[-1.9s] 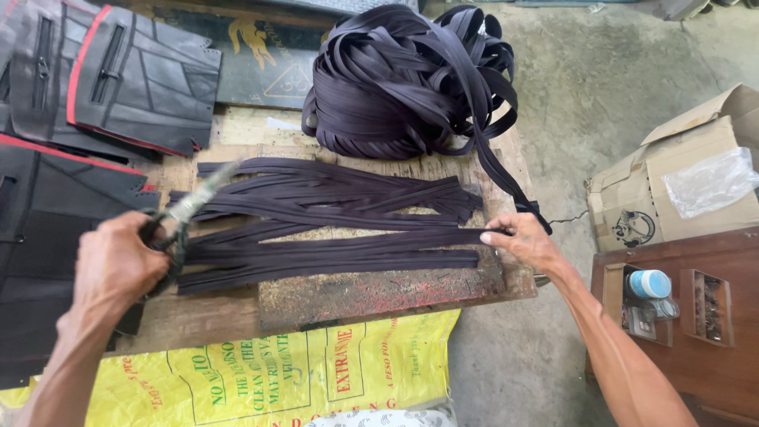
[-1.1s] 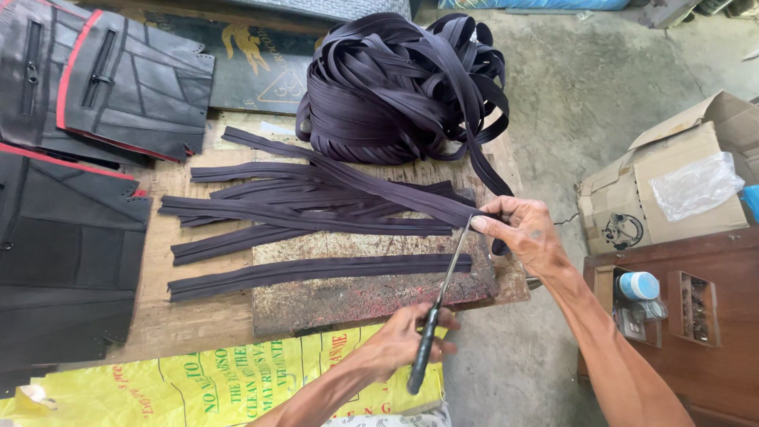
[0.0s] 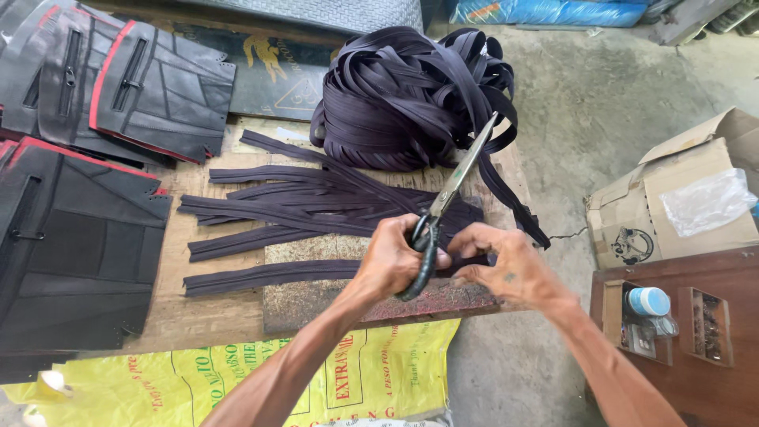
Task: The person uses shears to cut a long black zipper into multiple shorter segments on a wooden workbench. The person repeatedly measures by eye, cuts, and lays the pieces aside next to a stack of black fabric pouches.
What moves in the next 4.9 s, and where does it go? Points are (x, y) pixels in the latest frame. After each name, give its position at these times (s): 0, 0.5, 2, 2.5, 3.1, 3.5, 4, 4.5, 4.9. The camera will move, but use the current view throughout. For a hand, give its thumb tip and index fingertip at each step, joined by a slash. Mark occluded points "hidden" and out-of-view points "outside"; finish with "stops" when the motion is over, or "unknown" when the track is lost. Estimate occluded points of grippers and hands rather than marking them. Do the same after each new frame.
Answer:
black-handled metal shears: (435, 213) (232, 189) (197, 226) (200, 225) (114, 136) (432, 319) (463, 286) (435, 264) (402, 228)
long black zipper tape: (465, 259) (395, 244) (356, 258) (359, 259) (481, 230) (485, 226) (493, 228) (506, 227) (464, 256)
left hand: (446, 256)/(429, 243) (254, 230)/(232, 226) (188, 251)/(185, 240) (190, 255)/(177, 250) (188, 194)/(184, 183) (431, 383)/(446, 343) (465, 339)/(475, 309) (455, 310)/(446, 297) (444, 267)/(423, 252)
right hand: (460, 274)/(463, 251) (509, 253)/(513, 249) (494, 251)/(497, 244) (485, 258)/(490, 255) (490, 234)/(490, 232) (492, 231)/(491, 227) (491, 235)/(491, 232) (499, 235)/(500, 225) (474, 233)/(464, 227)

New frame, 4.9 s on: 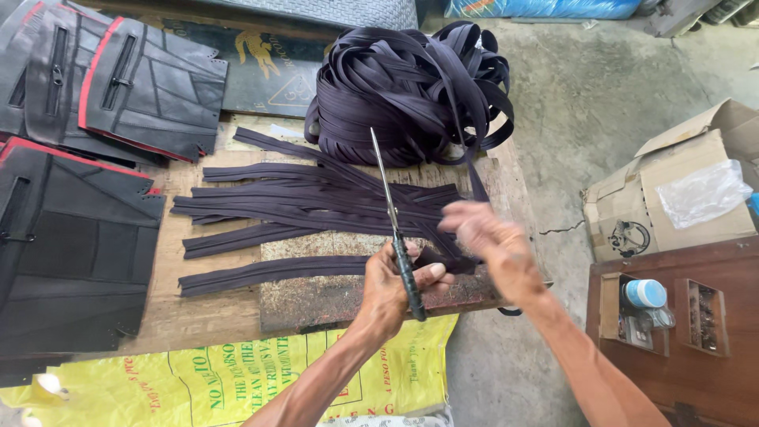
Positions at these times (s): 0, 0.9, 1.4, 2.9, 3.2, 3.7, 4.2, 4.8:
black-handled metal shears: (395, 228) (410, 202) (407, 232) (245, 196) (235, 191) (247, 199) (238, 205) (326, 216)
long black zipper tape: (457, 255) (500, 240) (518, 241) (409, 246) (397, 251) (402, 251) (397, 244) (359, 265)
short black zipper strip: (326, 266) (326, 266) (326, 266) (326, 266) (317, 284) (323, 295) (328, 289) (322, 291)
left hand: (436, 266)/(416, 251) (460, 252)/(435, 231) (432, 316)/(422, 285) (265, 240)/(246, 232) (260, 237)/(242, 227) (270, 244)/(250, 235) (261, 250)/(243, 239) (330, 278)/(314, 251)
right hand: (466, 231)/(457, 226) (514, 207)/(504, 198) (605, 153)/(602, 143) (391, 305)/(379, 283) (357, 315)/(337, 278) (364, 328)/(346, 292) (430, 308)/(423, 284) (376, 275)/(362, 243)

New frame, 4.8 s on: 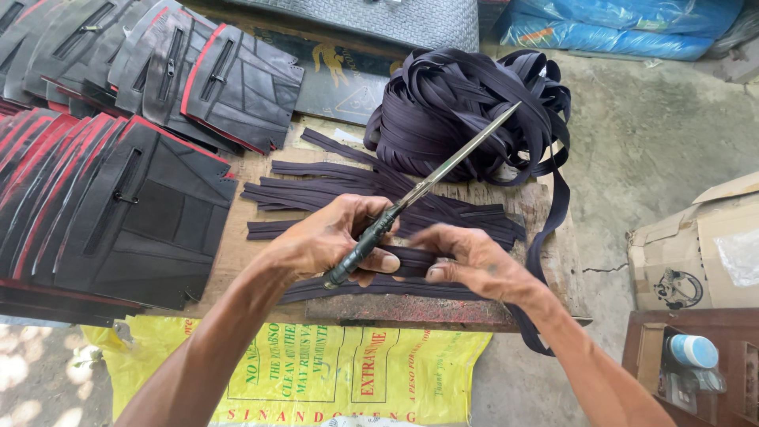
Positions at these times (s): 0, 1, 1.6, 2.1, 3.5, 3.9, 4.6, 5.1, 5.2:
black-handled metal shears: (396, 209) (279, 251) (277, 236) (280, 246) (259, 232) (272, 193) (385, 149) (279, 200) (278, 204)
long black zipper tape: (417, 260) (395, 282) (392, 267) (395, 246) (390, 248) (415, 236) (478, 213) (417, 255) (415, 255)
left hand: (394, 266)/(380, 240) (261, 278)/(257, 259) (253, 269)/(249, 245) (240, 268)/(250, 240) (245, 265)/(236, 248) (278, 224)/(257, 214) (388, 202)/(369, 181) (271, 243)/(260, 223) (264, 240)/(256, 224)
right hand: (431, 273)/(419, 242) (512, 296)/(508, 291) (511, 284)/(499, 265) (514, 298)/(511, 285) (523, 295)/(518, 285) (536, 287)/(529, 281) (568, 240)/(570, 246) (552, 267)/(555, 268) (549, 267)/(552, 266)

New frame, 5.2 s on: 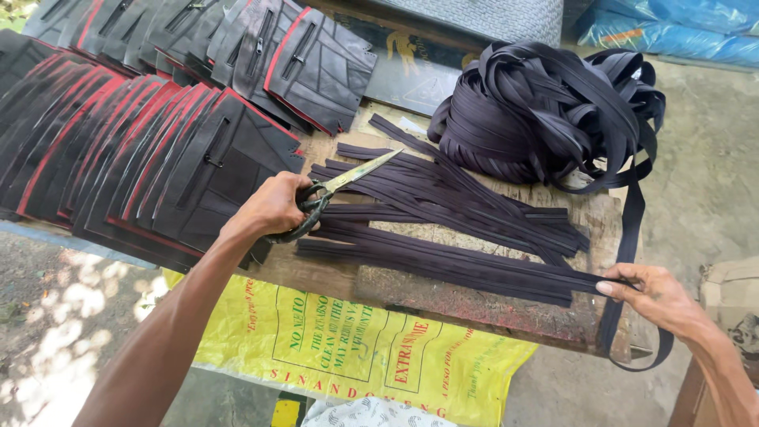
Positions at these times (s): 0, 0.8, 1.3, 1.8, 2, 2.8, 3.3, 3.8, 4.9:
black-handled metal shears: (328, 187) (323, 199) (320, 204) (319, 201) (304, 158) (540, 338) (546, 330) (360, 257) (316, 128)
long black zipper tape: (457, 255) (447, 255) (435, 258) (433, 255) (432, 226) (583, 276) (593, 282) (612, 288) (610, 285)
short black zipper strip: (432, 268) (432, 268) (432, 268) (432, 268) (432, 268) (432, 268) (432, 268) (428, 263) (441, 219)
left hand: (313, 221)/(307, 204) (302, 223)/(298, 206) (299, 222)/(302, 210) (295, 220)/(297, 206) (293, 190)/(292, 167) (530, 393)/(546, 367) (545, 380)/(552, 366) (361, 295)/(355, 280) (311, 153)/(301, 144)
right hand: (600, 287)/(604, 287) (583, 281)/(586, 282) (583, 288)/(584, 285) (573, 289)/(577, 287) (573, 282)/(574, 283) (584, 282)/(583, 280) (583, 285)/(584, 284) (555, 310)/(559, 292) (547, 290)/(551, 272)

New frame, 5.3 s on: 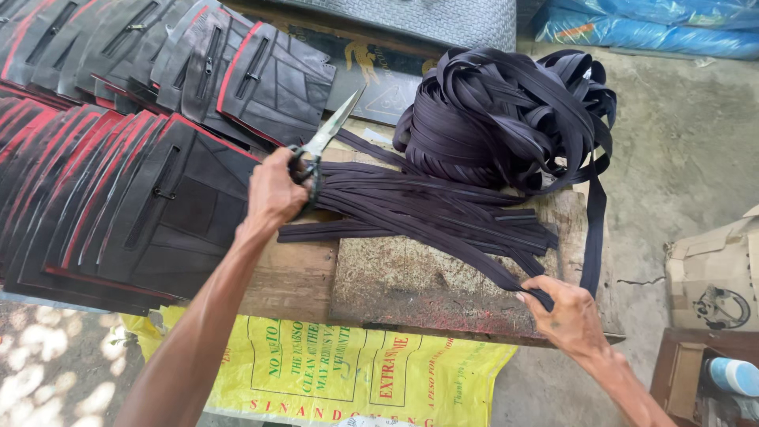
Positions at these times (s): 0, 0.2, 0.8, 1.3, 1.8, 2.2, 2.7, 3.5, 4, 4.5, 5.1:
black-handled metal shears: (313, 149) (408, 208) (279, 199) (269, 230) (227, 221) (355, 188) (439, 198) (270, 187) (271, 205) (275, 210) (273, 213)
long black zipper tape: (584, 282) (573, 288) (578, 285) (559, 290) (575, 291) (518, 240) (468, 238) (427, 243) (418, 254) (417, 258) (405, 261)
short black zipper strip: (417, 230) (428, 234) (433, 259) (398, 280) (390, 274) stops
left hand: (315, 182)/(307, 169) (417, 246)/(407, 244) (325, 217)/(309, 215) (271, 261)/(256, 252) (236, 249)/(219, 240) (382, 228)/(359, 219) (460, 240)/(440, 226) (272, 223)/(262, 208) (253, 231)/(244, 224) (249, 234)/(246, 226) (255, 240)/(248, 228)
right hand: (520, 297)/(524, 286) (512, 295)/(523, 290) (555, 304)/(556, 298) (530, 299)/(536, 296) (587, 283)/(595, 266) (523, 239)/(555, 169) (469, 247)/(473, 167) (569, 261)/(572, 261) (553, 261)/(560, 266) (543, 265)/(548, 264) (541, 281)/(545, 279)

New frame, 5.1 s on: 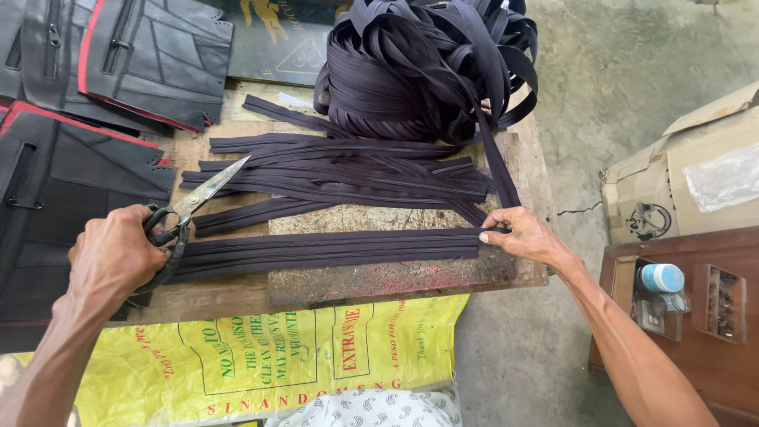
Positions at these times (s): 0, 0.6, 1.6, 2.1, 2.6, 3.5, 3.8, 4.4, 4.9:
black-handled metal shears: (183, 210) (87, 88) (455, 267) (432, 283) (352, 221) (286, 164) (185, 179) (183, 196) (181, 205)
long black zipper tape: (344, 240) (470, 207) (492, 201) (545, 194) (585, 246) (445, 210) (383, 227) (353, 232) (342, 235)
left hand: (166, 245)/(154, 232) (119, 153)/(98, 149) (460, 322)/(466, 287) (440, 327)/(435, 319) (381, 265)/(364, 257) (314, 204)/(294, 197) (219, 223)/(187, 217) (153, 233)/(148, 221) (148, 240)/(146, 227)
right hand: (483, 237)/(487, 233) (478, 212)/(480, 210) (484, 207)/(483, 203) (593, 157)/(596, 150) outside (563, 212)/(566, 208) (527, 221)/(531, 220) (484, 221)/(490, 221) (475, 224)/(478, 217)

